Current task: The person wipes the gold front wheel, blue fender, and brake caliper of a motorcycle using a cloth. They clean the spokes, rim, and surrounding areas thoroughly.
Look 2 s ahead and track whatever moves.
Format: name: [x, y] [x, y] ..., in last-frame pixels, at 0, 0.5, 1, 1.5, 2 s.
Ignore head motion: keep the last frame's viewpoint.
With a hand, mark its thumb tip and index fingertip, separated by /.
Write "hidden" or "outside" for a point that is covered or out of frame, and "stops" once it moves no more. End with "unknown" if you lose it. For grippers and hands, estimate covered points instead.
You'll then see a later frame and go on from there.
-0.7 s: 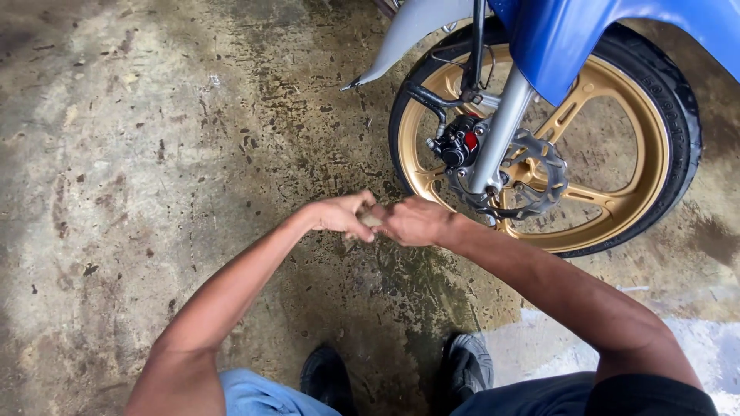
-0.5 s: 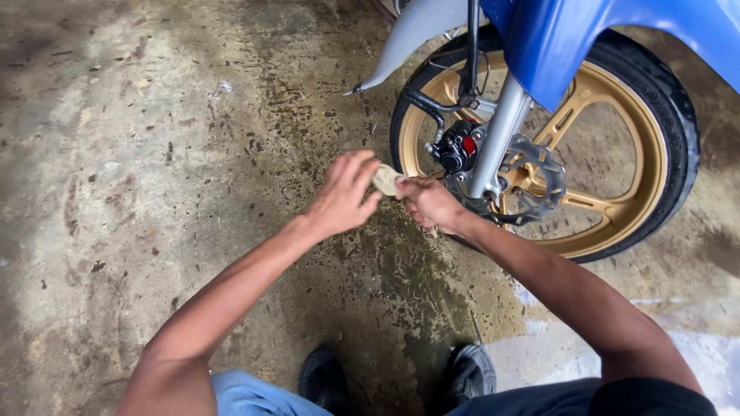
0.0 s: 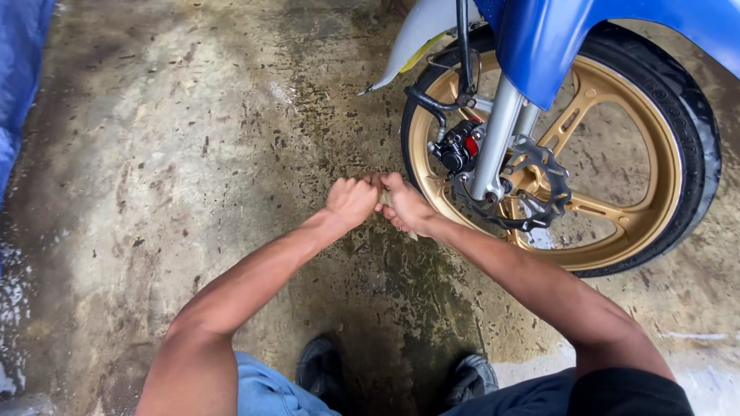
beige cloth: [384, 198] [382, 223] [386, 190] [388, 198] [372, 158]
left hand: [371, 197]/[371, 189] [388, 237]/[388, 233] [387, 191]/[380, 187] [393, 176]/[384, 179] [369, 132]/[370, 141]
right hand: [388, 182]/[381, 210] [387, 210]/[398, 216] [396, 181]/[394, 169] [414, 151]/[401, 158] [384, 148]/[385, 155]

